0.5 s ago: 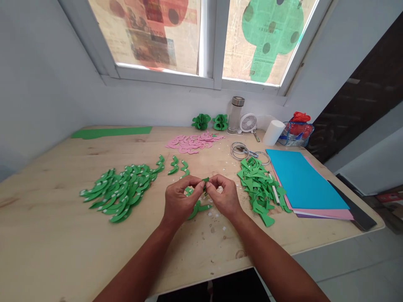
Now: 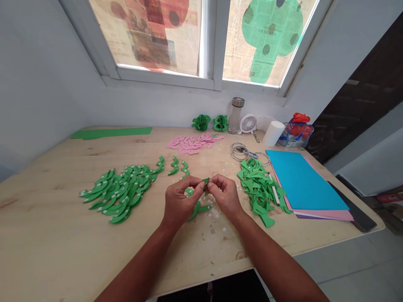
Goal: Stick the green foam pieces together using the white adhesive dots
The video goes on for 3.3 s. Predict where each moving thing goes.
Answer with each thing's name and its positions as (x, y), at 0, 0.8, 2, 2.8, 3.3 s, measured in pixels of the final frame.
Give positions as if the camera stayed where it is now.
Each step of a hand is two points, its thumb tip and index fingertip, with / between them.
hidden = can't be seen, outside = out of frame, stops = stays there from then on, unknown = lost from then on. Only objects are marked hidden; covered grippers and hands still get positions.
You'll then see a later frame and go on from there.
green wavy foam piece (layered): (207, 185) (204, 187) (203, 194) stops
left hand: (203, 185)/(204, 189) (199, 181)/(199, 184) (196, 180)/(195, 185) (201, 186)/(199, 190) (196, 181)/(195, 187)

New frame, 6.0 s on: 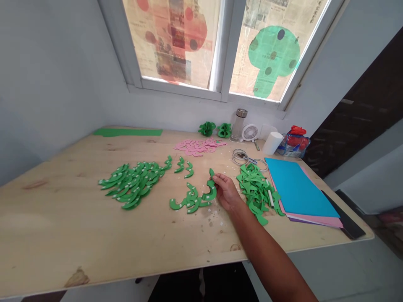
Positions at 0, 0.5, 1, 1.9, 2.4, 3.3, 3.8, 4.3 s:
green wavy foam piece (layered): (211, 186) (211, 187) (213, 184) (207, 177) stops
right hand: (212, 179)/(213, 179) (212, 180)/(212, 180) (214, 177)/(214, 179) (206, 181)/(206, 184) (207, 180)/(206, 184) (213, 179)/(211, 178) (207, 183)/(207, 186) (208, 184)/(209, 187)

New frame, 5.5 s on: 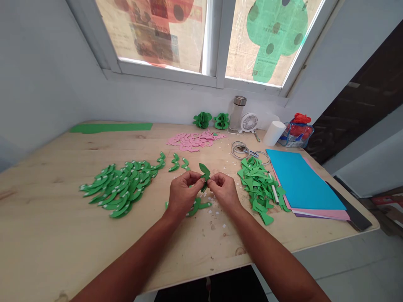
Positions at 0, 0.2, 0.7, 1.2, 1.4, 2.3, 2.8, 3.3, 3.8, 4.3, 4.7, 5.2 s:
green wavy foam piece (layered): (205, 177) (206, 177) (204, 176) (203, 175) (202, 175) (204, 173) (212, 165) (211, 165) (211, 164) (204, 162) (208, 163) (209, 163)
left hand: (206, 181)/(204, 182) (207, 181)/(204, 182) (206, 179)/(202, 179) (205, 177)/(200, 177) (205, 177)/(200, 177) (202, 174)/(200, 176) (211, 184)/(209, 176) (211, 185)/(209, 177) (209, 184)/(208, 177) (204, 180)/(204, 174) (205, 182)/(208, 177) (206, 184)/(210, 178)
right hand: (208, 182)/(209, 185) (209, 182)/(210, 185) (209, 182)/(209, 184) (208, 183)/(207, 183) (208, 183)/(207, 186) (207, 179)/(208, 180) (215, 174)/(216, 174) (215, 174)/(216, 174) (215, 175)/(216, 174) (215, 177)/(214, 177) (209, 182)/(208, 184) (209, 183)/(208, 185)

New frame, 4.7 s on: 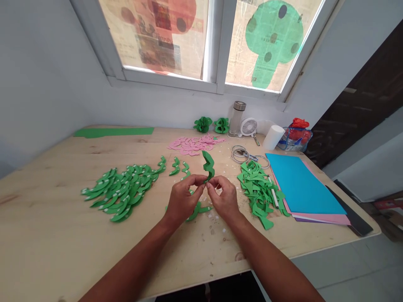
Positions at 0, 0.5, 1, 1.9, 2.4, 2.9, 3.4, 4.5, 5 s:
right hand: (209, 185)/(208, 187) (209, 187)/(208, 189) (209, 188)/(208, 190) (209, 188)/(209, 190) (210, 188)/(209, 190) (209, 189)/(209, 191) (210, 188)/(210, 191) (215, 175)/(209, 180) (212, 177)/(215, 185)

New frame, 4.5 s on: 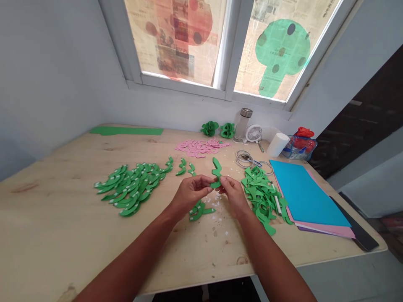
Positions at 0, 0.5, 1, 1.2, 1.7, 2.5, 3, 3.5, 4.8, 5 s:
left hand: (215, 190)/(215, 183) (215, 190)/(216, 182) (217, 192)/(217, 185) (216, 191)/(215, 184) (213, 191)/(213, 184) (210, 190)/(210, 187) (212, 191)/(213, 183) (210, 190)/(211, 184) (191, 191)/(189, 193) (188, 188)/(188, 189)
right hand: (221, 178)/(215, 182) (218, 179)/(220, 187) (218, 180)/(219, 187) (217, 181)/(218, 188) (214, 185)/(216, 186) (213, 188)/(215, 190) (213, 184)/(214, 185) (212, 186)/(212, 185) (216, 182)/(215, 184) (215, 183)/(216, 184)

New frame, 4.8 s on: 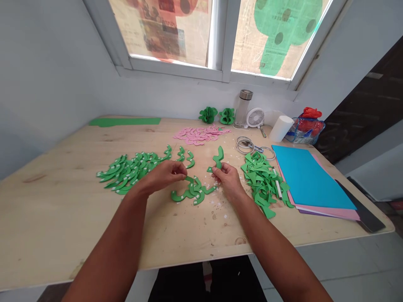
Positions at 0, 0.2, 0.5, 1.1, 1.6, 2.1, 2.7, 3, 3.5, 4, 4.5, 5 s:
green wavy foam piece (layered): (217, 159) (216, 159) (216, 160) (216, 159) (216, 160) (218, 159) (218, 159) (218, 159) (214, 160) (210, 161) (206, 164) (205, 164)
green wavy foam piece with white dots: (200, 194) (200, 194) (200, 194) (200, 194) (200, 194) (203, 207) (194, 206) (187, 205) (158, 161) (178, 164) (177, 167) (174, 168)
green wavy foam piece with white dots: (191, 184) (183, 184) (179, 183) (179, 193) (177, 183) (178, 180) (178, 180) (178, 180) hidden hidden hidden hidden
left hand: (187, 177)/(186, 179) (183, 173)/(183, 175) (178, 170)/(180, 171) (189, 178)/(192, 179) (176, 170)/(179, 171) (205, 201)/(207, 200) (197, 199)/(202, 202) (195, 197)/(199, 200) (186, 163)/(185, 158) (192, 162)/(189, 157) (194, 162)/(190, 159) (199, 166)/(196, 162)
right hand: (212, 167)/(213, 169) (212, 168)/(213, 170) (211, 169)/(213, 172) (211, 169)/(213, 171) (211, 169)/(213, 171) (212, 168)/(214, 171) (212, 167)/(214, 170) (212, 167)/(214, 169) (208, 169)/(211, 173) (205, 172)/(207, 174) (202, 176)/(204, 178) (199, 179)/(202, 181)

